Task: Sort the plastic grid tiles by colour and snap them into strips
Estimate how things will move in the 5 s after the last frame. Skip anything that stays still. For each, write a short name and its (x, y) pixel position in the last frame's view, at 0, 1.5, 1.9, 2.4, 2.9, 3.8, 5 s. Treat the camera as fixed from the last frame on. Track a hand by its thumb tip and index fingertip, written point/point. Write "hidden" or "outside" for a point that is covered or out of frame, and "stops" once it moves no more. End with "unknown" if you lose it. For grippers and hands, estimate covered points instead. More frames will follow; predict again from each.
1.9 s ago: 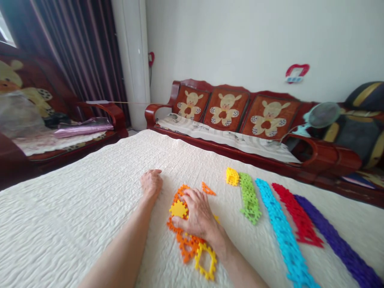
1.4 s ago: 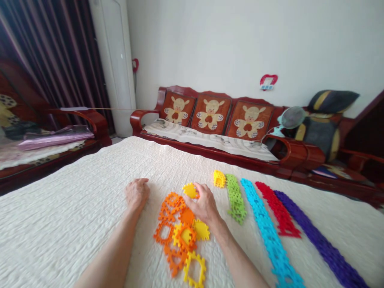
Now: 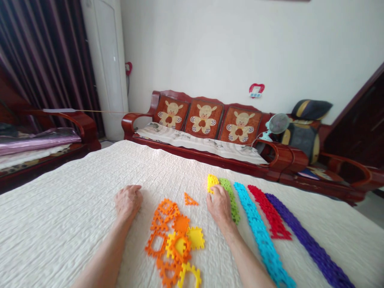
solid yellow square tile: (196, 238) (203, 222) (203, 220) (211, 189) stops
solid yellow square tile: (178, 246) (178, 246) (178, 246) (178, 246) (178, 246) (175, 237) (201, 216)
right hand: (210, 194)/(210, 189) (204, 223)/(204, 209) (206, 224)/(203, 208) (213, 194)/(211, 183) (209, 206)/(205, 197) (185, 247)/(181, 236) (202, 221)/(204, 209)

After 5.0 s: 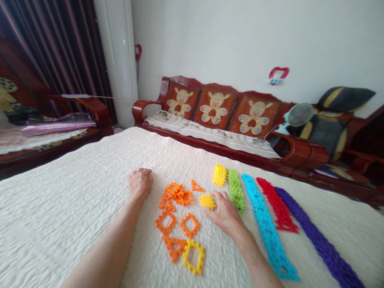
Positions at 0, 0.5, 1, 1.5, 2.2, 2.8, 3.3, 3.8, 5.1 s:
solid yellow square tile: (207, 202) (210, 200) (218, 180) (218, 182) (218, 182) (218, 182) (218, 182) (218, 182) hidden
yellow square frame tile: (193, 256) (193, 256) (193, 256) (193, 256) (193, 257) (206, 225) (214, 211) (211, 199) (219, 187)
left hand: (148, 174)/(151, 172) (148, 174)/(151, 173) (148, 174)/(150, 172) (148, 174)/(151, 172) (148, 174)/(151, 172) (148, 175)/(150, 172) (148, 175)/(150, 173) (148, 174)/(150, 172) (156, 195)/(160, 187)
right hand: (208, 206)/(210, 195) (212, 204)/(206, 190) (219, 185)/(219, 175) (208, 203)/(203, 196) (193, 276)/(186, 239) (209, 239)/(204, 216) (214, 219)/(211, 199) (215, 205)/(207, 193) (217, 226)/(209, 219)

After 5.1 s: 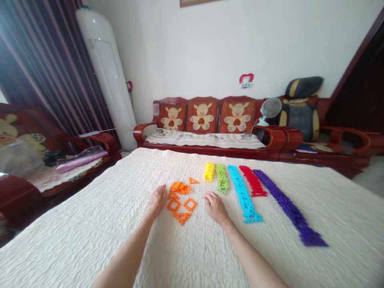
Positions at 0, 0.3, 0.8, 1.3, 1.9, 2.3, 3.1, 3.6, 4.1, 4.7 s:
orange right-triangle tile: (193, 182) (192, 181) hidden hidden hidden (218, 214) (220, 205) (221, 205) (219, 205) (215, 203)
orange triangle tile: (182, 218) (182, 218) (182, 218) (194, 235) (193, 238) (190, 248) stops
orange square frame tile: (174, 206) (174, 206) (178, 209) (199, 224) (199, 227) (200, 235) stops
orange square frame tile: (190, 205) (190, 205) (190, 205) (211, 218) (215, 222) (219, 230) stops
orange four-hole grid tile: (178, 187) (178, 186) (186, 190) (206, 201) (209, 208) (203, 215) stops
solid orange square tile: (185, 190) (185, 190) (187, 194) (206, 205) (209, 213) (203, 220) hidden hidden hidden hidden
left hand: (164, 191)/(166, 186) (172, 187)/(172, 182) (182, 190)/(186, 188) (202, 202)/(206, 199) (204, 207)/(209, 203) (191, 195)/(195, 194) (186, 191)/(190, 190) stops
right hand: (209, 202)/(203, 198) (196, 192)/(192, 186) (189, 191)/(187, 187) (211, 204)/(207, 198) (215, 213)/(211, 204) (226, 218)/(219, 208) (224, 209)/(219, 202) (226, 210)/(220, 198) (226, 212)/(217, 204) (223, 205)/(217, 204)

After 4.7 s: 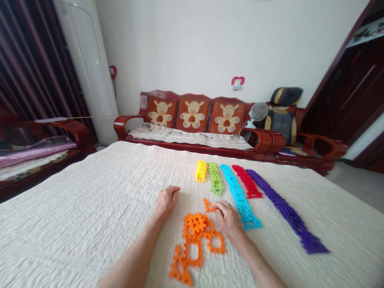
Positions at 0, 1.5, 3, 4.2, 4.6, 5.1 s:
orange right-triangle tile: (209, 207) (200, 197) (200, 197) (200, 197) (200, 198) (200, 202)
orange triangle tile: (179, 270) (181, 270) (200, 195) (202, 197) (200, 197) (201, 202)
left hand: (176, 191)/(180, 190) (150, 186)/(154, 184) stops
right hand: (219, 210)/(212, 208) outside/(173, 267) (203, 201)/(192, 192) (200, 200)/(197, 192) (196, 196)/(201, 193) (205, 204)/(195, 202)

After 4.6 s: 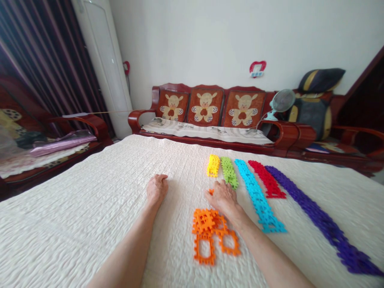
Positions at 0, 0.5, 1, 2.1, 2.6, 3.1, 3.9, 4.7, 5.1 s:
orange four-hole grid tile: (205, 220) (205, 220) (205, 220) (190, 190) hidden hidden hidden hidden hidden
left hand: (162, 179)/(166, 178) (162, 179)/(166, 178) (173, 180)/(177, 177) (194, 195)/(190, 182) (205, 203)/(207, 186) (210, 200)/(208, 193) (207, 197)/(206, 197) (207, 194)/(212, 191) (205, 191)/(212, 190)
right hand: (207, 191)/(212, 188) (217, 199)/(206, 197) (223, 198)/(212, 190) (226, 194)/(221, 190) (226, 199)/(219, 188) (224, 198)/(219, 189) (224, 198)/(220, 188) stops

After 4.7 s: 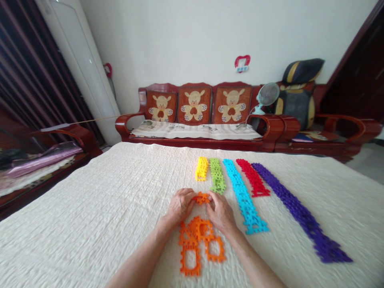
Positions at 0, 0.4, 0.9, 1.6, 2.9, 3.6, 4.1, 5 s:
orange four-hole grid tile: hidden hidden (174, 205) hidden (178, 209) (200, 201) stops
left hand: (194, 200)/(199, 197) (192, 198)/(198, 197) (201, 203)/(205, 199) (193, 195)/(198, 192) (174, 214)/(176, 203) (192, 206)/(197, 192) (194, 207)/(200, 195) (200, 222)/(200, 225)
right hand: (210, 203)/(206, 193) (209, 203)/(206, 191) (208, 193)/(207, 187) (210, 196)/(209, 189) (211, 200)/(208, 191) (207, 207)/(207, 195) (208, 208)/(205, 196) (213, 205)/(210, 196)

